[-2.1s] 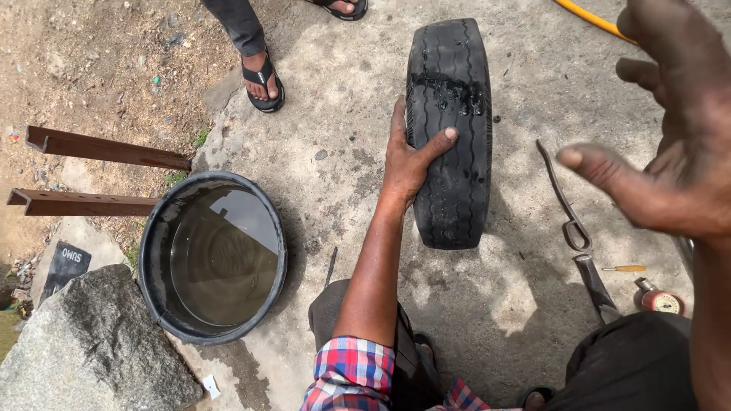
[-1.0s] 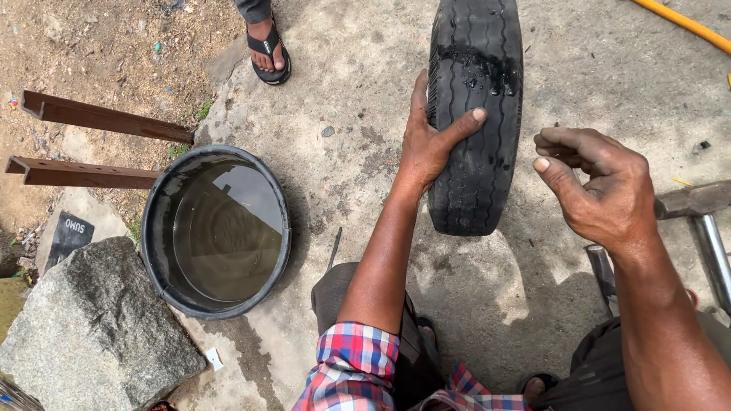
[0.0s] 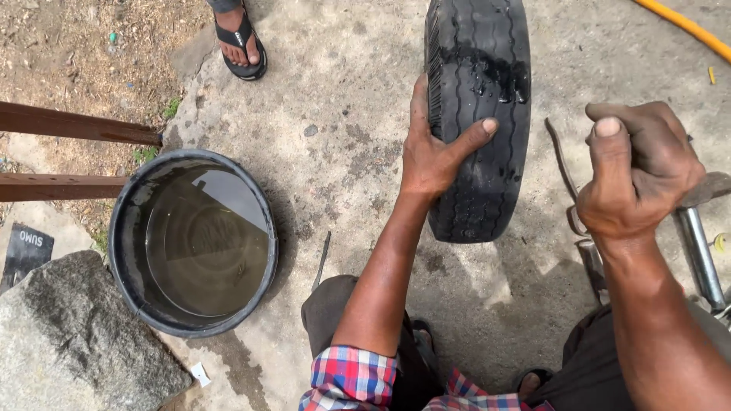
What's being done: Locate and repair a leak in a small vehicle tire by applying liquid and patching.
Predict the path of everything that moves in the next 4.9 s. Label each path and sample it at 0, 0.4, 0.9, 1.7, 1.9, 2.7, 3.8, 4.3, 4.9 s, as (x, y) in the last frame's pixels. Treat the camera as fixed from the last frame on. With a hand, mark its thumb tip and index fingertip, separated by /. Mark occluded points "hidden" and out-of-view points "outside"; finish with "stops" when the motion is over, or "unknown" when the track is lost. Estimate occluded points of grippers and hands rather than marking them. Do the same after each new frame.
left hand: (494, 124)/(422, 74) (497, 131)/(426, 80) (499, 126)/(425, 79) (498, 147)/(430, 81) (489, 170)/(428, 96) (480, 186)/(425, 101) (511, 131)/(439, 67) (504, 134)/(431, 64) (508, 128)/(433, 68)
right hand: (610, 110)/(601, 98) (572, 137)/(565, 133) (541, 151)/(538, 140) (519, 170)/(535, 156) (511, 186)/(527, 170) (501, 209)/(520, 191) (494, 209)/(511, 193) stops

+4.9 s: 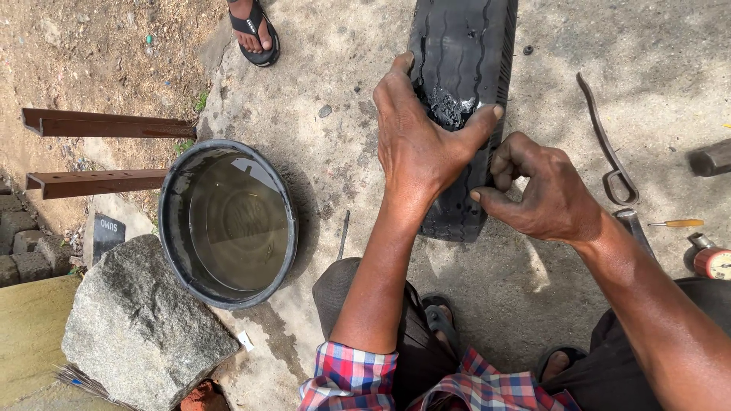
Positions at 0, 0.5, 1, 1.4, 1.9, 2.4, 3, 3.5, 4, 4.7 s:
small black tire on white rim: (461, 112) (459, 112) (419, 102) (388, 108) (373, 123) (534, 100) stops
left hand: (489, 114)/(404, 54) (394, 78)/(389, 60) (421, 145)/(327, 105) (306, 126)/(300, 145) (337, 139)/(333, 155) (389, 128)/(357, 98) (342, 273)/(327, 263) (326, 220)/(318, 211) (386, 193)/(384, 169) (505, 242)/(494, 199)
right hand: (479, 198)/(498, 177) (480, 185)/(500, 172) (524, 141)/(536, 102) (545, 137)/(561, 101) (579, 128)/(592, 101) outside (679, 279)/(674, 269) outside outside outside

